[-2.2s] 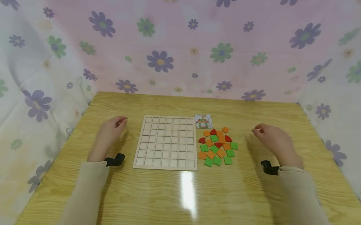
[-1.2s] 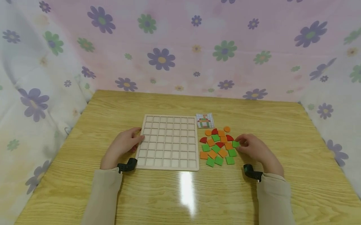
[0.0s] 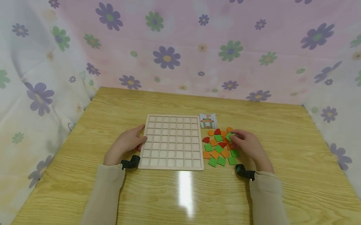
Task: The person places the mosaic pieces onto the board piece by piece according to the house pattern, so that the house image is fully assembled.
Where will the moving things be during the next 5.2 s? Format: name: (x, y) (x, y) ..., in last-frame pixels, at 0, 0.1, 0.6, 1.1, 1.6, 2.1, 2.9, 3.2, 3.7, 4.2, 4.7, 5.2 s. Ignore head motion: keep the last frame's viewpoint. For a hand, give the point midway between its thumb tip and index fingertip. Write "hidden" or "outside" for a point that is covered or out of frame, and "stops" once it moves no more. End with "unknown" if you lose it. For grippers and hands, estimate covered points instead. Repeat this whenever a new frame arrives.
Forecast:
green square tile: (229, 136) (224, 134) (198, 138) (181, 145) (169, 150) (159, 155) (153, 161) stops
right hand: (233, 134) (228, 133) (200, 137) (183, 144) (170, 149) (160, 153) (155, 159) (156, 161) (158, 160) (159, 161) (163, 159) (177, 149)

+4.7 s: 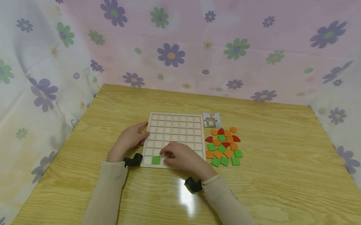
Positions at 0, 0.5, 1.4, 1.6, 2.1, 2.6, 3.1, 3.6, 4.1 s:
green square tile: (222, 137) (222, 137) (222, 137) (222, 137) (222, 137) (222, 136) (223, 136) (221, 132) (210, 132)
right hand: (165, 157) (180, 148) (209, 137) (216, 135) (225, 137) (225, 138) (226, 139) (225, 133) (213, 132)

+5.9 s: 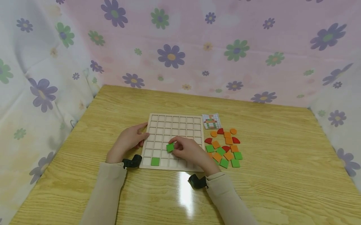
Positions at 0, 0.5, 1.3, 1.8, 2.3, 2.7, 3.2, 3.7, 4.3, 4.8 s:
green square tile: (170, 148) (161, 149) (156, 152) stops
right hand: (174, 149) (165, 150) (161, 153) (160, 154) (160, 154) (165, 152) (180, 145) (194, 143) (206, 143) (213, 148)

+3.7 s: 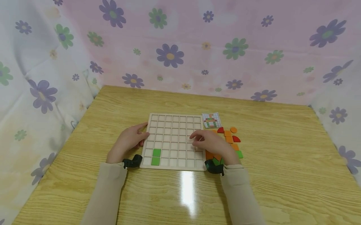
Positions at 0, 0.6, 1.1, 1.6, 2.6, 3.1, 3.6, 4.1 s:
green square tile: (210, 148) (210, 148) (210, 148) (210, 146) (208, 144) (208, 144) (207, 140) (195, 137)
right hand: (194, 142) (206, 142) (213, 147) (215, 147) (214, 145) (213, 145) (210, 141) (199, 138)

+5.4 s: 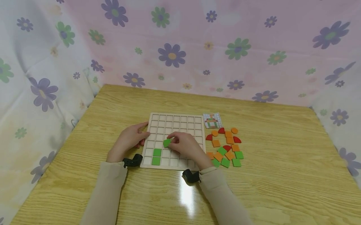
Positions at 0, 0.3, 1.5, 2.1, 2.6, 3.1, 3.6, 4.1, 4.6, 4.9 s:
green square tile: (167, 143) (163, 143) (158, 144) stops
right hand: (171, 143) (167, 143) (164, 145) (164, 144) (168, 144) (192, 136) (213, 132) (231, 132) stops

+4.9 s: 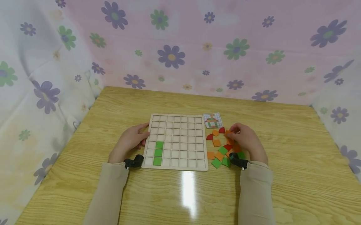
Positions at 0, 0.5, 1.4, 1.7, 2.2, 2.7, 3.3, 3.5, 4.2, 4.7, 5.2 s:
orange square tile: (228, 134) (208, 130) (172, 154) (170, 156) (166, 159) stops
right hand: (232, 134) (210, 129) (174, 153) (172, 155) (167, 160) (168, 159) (182, 147) (193, 143) (218, 139) (220, 142) (221, 143)

